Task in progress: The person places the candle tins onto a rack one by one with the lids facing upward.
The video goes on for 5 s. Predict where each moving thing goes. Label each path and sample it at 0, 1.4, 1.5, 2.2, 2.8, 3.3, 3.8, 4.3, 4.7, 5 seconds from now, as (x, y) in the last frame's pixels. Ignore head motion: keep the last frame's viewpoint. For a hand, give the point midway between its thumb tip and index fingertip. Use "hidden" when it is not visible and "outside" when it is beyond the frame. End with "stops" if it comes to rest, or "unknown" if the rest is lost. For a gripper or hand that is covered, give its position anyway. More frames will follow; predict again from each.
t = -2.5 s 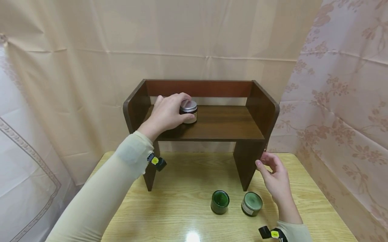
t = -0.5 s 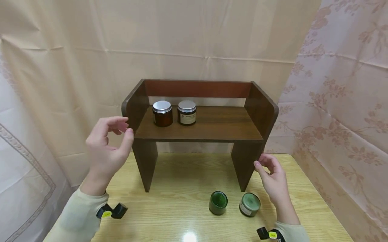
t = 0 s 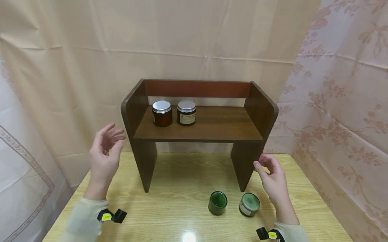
left hand: (119, 132) (134, 156) (135, 157) (137, 158) stops
right hand: (257, 160) (256, 160) (256, 160) (256, 160) (257, 165) (258, 170) (256, 185) (253, 196) (251, 199) (248, 199)

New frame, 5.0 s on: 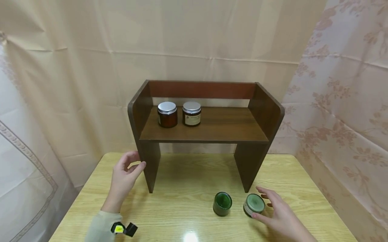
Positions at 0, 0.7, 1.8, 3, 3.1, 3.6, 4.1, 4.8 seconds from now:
green candle jar with black lid and white label: (254, 206) (254, 206) (254, 205) (254, 207) (254, 208) (257, 205) (259, 199) (265, 186)
right hand: (253, 200) (252, 203) (250, 204) (249, 208) (249, 209) (252, 206) (255, 201) (262, 187)

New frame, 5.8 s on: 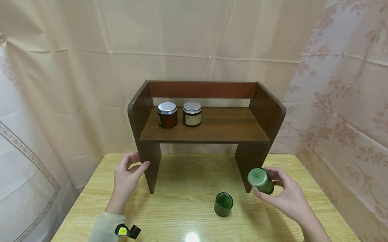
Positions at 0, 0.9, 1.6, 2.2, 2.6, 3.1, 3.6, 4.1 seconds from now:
green candle jar with black lid and white label: (261, 181) (257, 178) (259, 177) (259, 176) (260, 175) (260, 172) (260, 162) (259, 149)
right hand: (260, 181) (258, 178) (258, 174) (258, 174) (258, 173) (258, 170) (258, 160) (258, 148)

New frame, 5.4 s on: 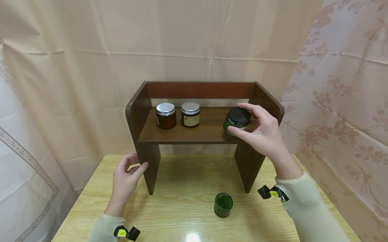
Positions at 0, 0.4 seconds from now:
green candle jar with black lid and white label: (237, 121) (230, 114)
right hand: (234, 118) (228, 111)

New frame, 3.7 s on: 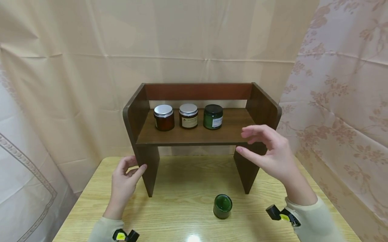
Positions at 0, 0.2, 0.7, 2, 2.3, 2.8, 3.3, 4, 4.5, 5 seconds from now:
right hand: (241, 142) (241, 159) (234, 185) (224, 202) (223, 202) (221, 204) stops

